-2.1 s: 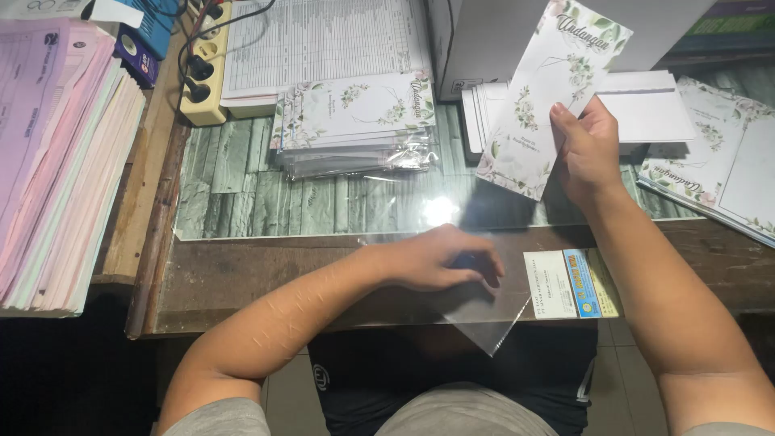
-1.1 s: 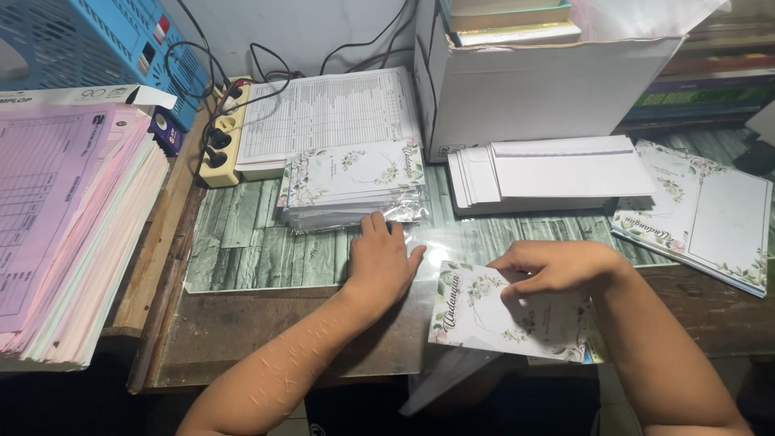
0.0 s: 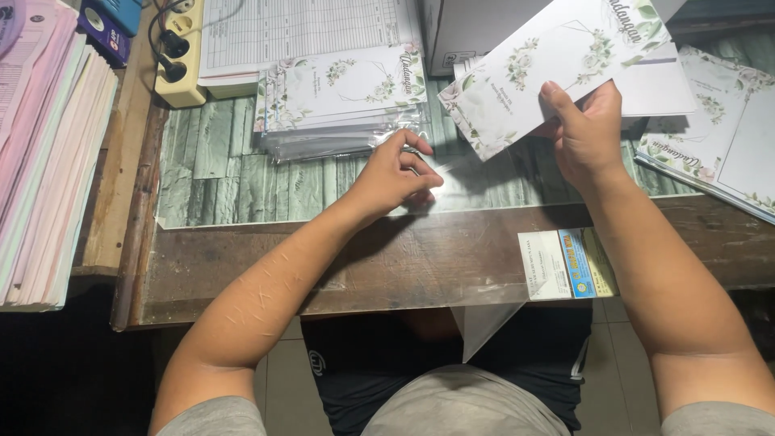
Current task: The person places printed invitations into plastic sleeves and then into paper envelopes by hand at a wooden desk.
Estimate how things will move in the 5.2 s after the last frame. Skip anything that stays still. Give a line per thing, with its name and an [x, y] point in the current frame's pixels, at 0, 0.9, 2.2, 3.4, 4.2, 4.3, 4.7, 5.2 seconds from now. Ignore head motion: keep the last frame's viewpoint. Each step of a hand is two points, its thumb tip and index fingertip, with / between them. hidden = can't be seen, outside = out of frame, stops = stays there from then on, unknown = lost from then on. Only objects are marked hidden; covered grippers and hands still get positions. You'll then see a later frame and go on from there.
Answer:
floral invitation card: [551, 67] [539, 77] [511, 94] [458, 170] [422, 226] [421, 227] [439, 225] [542, 178]
clear plastic sleeve: [470, 254] [464, 255] [448, 248] [408, 260] [428, 220] [425, 221] [442, 215] [543, 167]
left hand: [441, 180]/[428, 155] [445, 205]/[439, 174] [435, 190]/[433, 153] [445, 179]/[434, 149] [413, 126]/[394, 112] [414, 127]/[395, 113] [426, 131]/[416, 121] [443, 174]/[418, 155]
right hand: [546, 85]/[566, 66] [528, 105]/[545, 79] [513, 106]/[528, 85] [514, 109]/[519, 87] [466, 165]/[461, 127] [463, 169]/[460, 140] [485, 132]/[494, 118] [658, 156]/outside

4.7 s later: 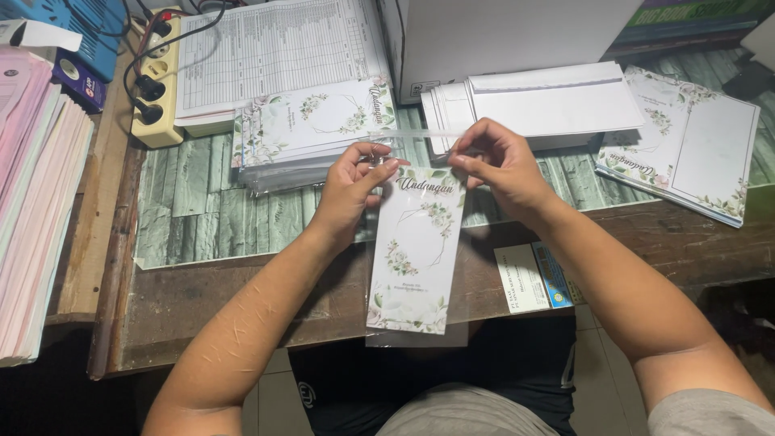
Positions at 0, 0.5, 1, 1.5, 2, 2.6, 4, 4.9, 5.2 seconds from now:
floral invitation card: [417, 249] [494, 214] [427, 278] [434, 269] [465, 288] [456, 282] [458, 288] [436, 267] [428, 264]
clear plastic sleeve: [419, 240] [494, 204] [428, 287] [437, 275] [445, 311] [435, 288] [437, 289] [432, 263] [428, 260]
left hand: [397, 161]/[388, 151] [406, 210]/[374, 200] [420, 372]/[417, 369] [419, 350]/[424, 336] [394, 397]/[384, 401] [390, 302]/[306, 272] [379, 371]/[385, 352] [379, 284]/[393, 250] [379, 266]/[332, 228]
right hand: [453, 159]/[461, 146] [595, 183]/[696, 186] [485, 367]/[484, 356] [489, 259]/[462, 249] [420, 274]/[404, 215] [475, 267]/[470, 217] [463, 320]/[477, 257] [444, 288]/[453, 241] [446, 287]/[453, 240]

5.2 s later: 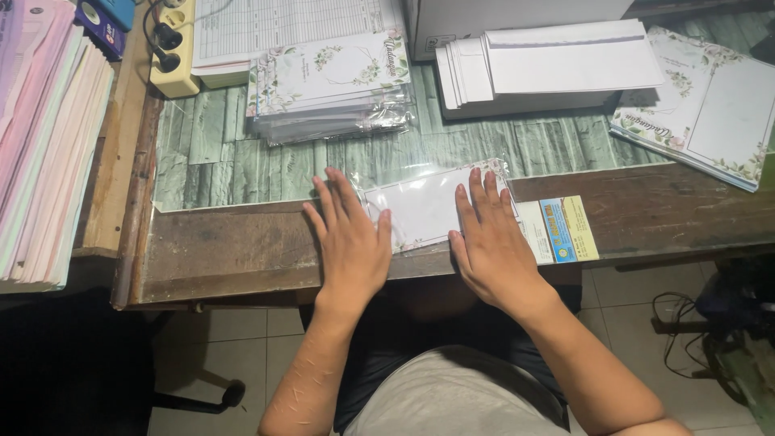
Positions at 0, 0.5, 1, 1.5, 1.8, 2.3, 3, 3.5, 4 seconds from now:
floral invitation card: [434, 210] [436, 207] [455, 222] [528, 221] [529, 214] [336, 61] [336, 71] stops
clear plastic sleeve: [434, 206] [436, 203] [452, 218] [523, 218] [526, 208] [335, 56] [336, 69] stops
left hand: [385, 211]/[341, 173] [439, 230]/[403, 173] [358, 228]/[336, 187] [402, 240]/[414, 219] [457, 254]/[410, 181] [261, 72]/[218, 45] [315, 81]/[286, 61] [368, 103]/[348, 79] [354, 88]/[330, 57]
right hand: [450, 234]/[459, 190] [452, 236]/[457, 188] [398, 292]/[390, 245] [499, 272]/[494, 258] [621, 222]/[622, 216] [417, 70]/[429, 64] [391, 70]/[425, 47] [592, 92]/[615, 59] outside

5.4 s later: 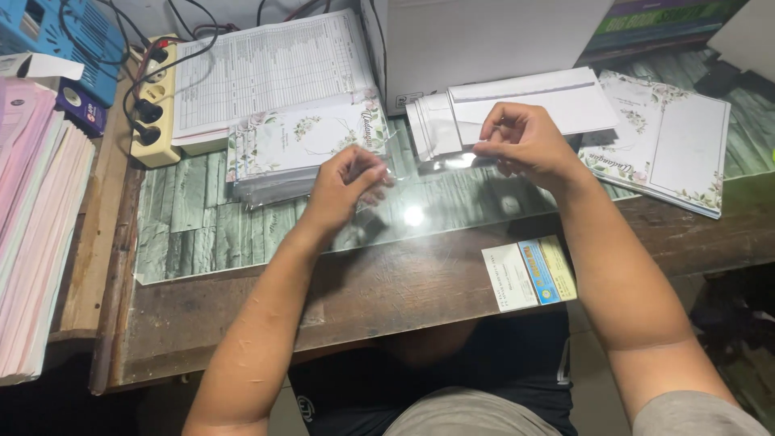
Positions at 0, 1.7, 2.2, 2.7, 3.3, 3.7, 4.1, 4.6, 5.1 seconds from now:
floral invitation card: [660, 139] [656, 143] [662, 170] [556, 170] [373, 170] [412, 130] [395, 168] [401, 178] [373, 192]
clear plastic sleeve: [436, 163] [401, 202] [402, 209] [413, 219] [380, 237] [389, 225] [384, 230] [380, 222] [386, 288]
left hand: [390, 173]/[384, 177] [332, 169]/[322, 146] [324, 146]/[309, 141] [373, 186]/[385, 156] [372, 169]/[364, 150] [323, 183]/[278, 206] [327, 214]/[318, 211] [336, 173]/[335, 165] [330, 186]/[339, 183]
right hand: [471, 147]/[483, 139] [609, 196]/[641, 160] [744, 198]/[737, 185] unknown

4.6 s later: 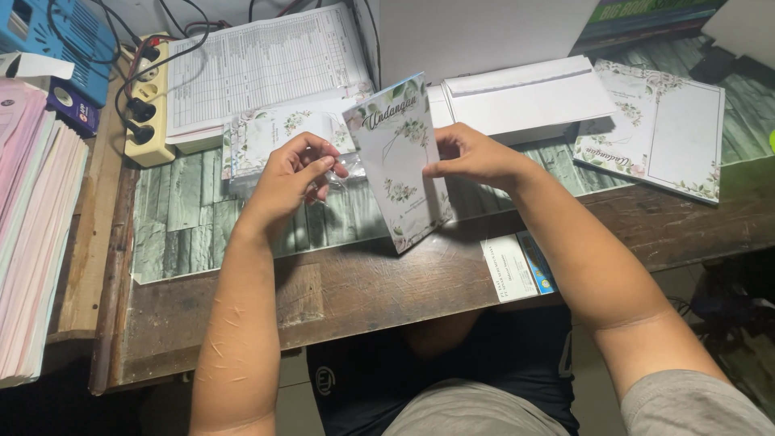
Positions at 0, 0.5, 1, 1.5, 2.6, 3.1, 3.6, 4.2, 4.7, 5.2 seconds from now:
floral invitation card: [401, 163] [378, 176] [374, 170] [461, 66] [431, 99] [411, 126] [408, 136] [388, 196] [370, 267] [363, 274]
clear plastic sleeve: [381, 212] [388, 278] [385, 285] [403, 262] [382, 253] [369, 264] [359, 258] [379, 258] [372, 259] [367, 260]
left hand: [335, 164]/[334, 156] [330, 177]/[338, 174] [341, 185]/[351, 186] [363, 181]/[357, 173] [380, 191]/[361, 169] [379, 191]/[363, 165] [380, 187]/[366, 167] [372, 178]/[363, 160] [373, 171]/[366, 156] [368, 166]/[360, 152]
right hand: [413, 173]/[405, 167] [396, 189]/[386, 181] [390, 177]/[383, 172] [464, 88]/[475, 75] [431, 134]/[445, 115] [434, 113]/[451, 78] [437, 126]/[449, 71] [417, 146]/[422, 120] [399, 160]/[388, 182] [395, 200]/[393, 197]

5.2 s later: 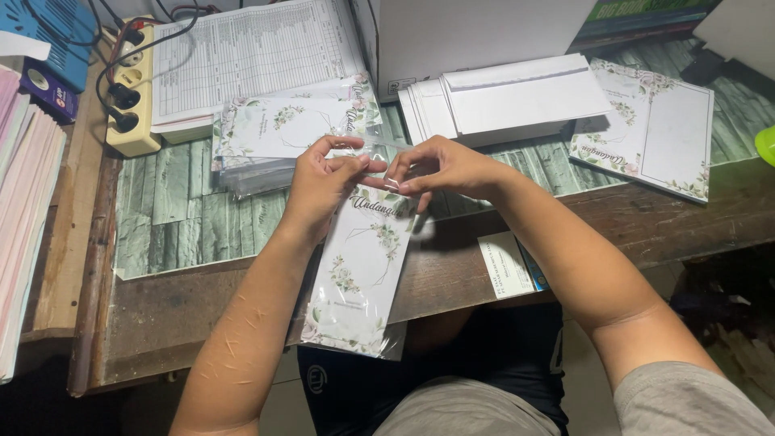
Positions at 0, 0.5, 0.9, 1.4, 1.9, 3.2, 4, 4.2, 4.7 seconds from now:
floral invitation card: [361, 269] [440, 214] [400, 268] [413, 250] [412, 254] [416, 260] [409, 259] [419, 246] [305, 119]
clear plastic sleeve: [364, 254] [447, 208] [406, 276] [422, 272] [422, 277] [417, 257] [412, 256] [420, 246] [302, 115]
left hand: [368, 158]/[359, 143] [403, 262]/[385, 235] [426, 379]/[424, 359] [411, 353]/[419, 304] [425, 294]/[417, 224] [398, 302]/[393, 281] [392, 294]/[389, 281] [394, 330]/[359, 245] [243, 135]/[188, 110]
right hand: [396, 193]/[393, 190] [500, 188]/[540, 135] [478, 356]/[471, 345] [458, 331]/[438, 313] [454, 329]/[431, 315] [455, 290]/[464, 270] [447, 315]/[431, 310] [479, 282]/[461, 276] [385, 114]/[393, 99]

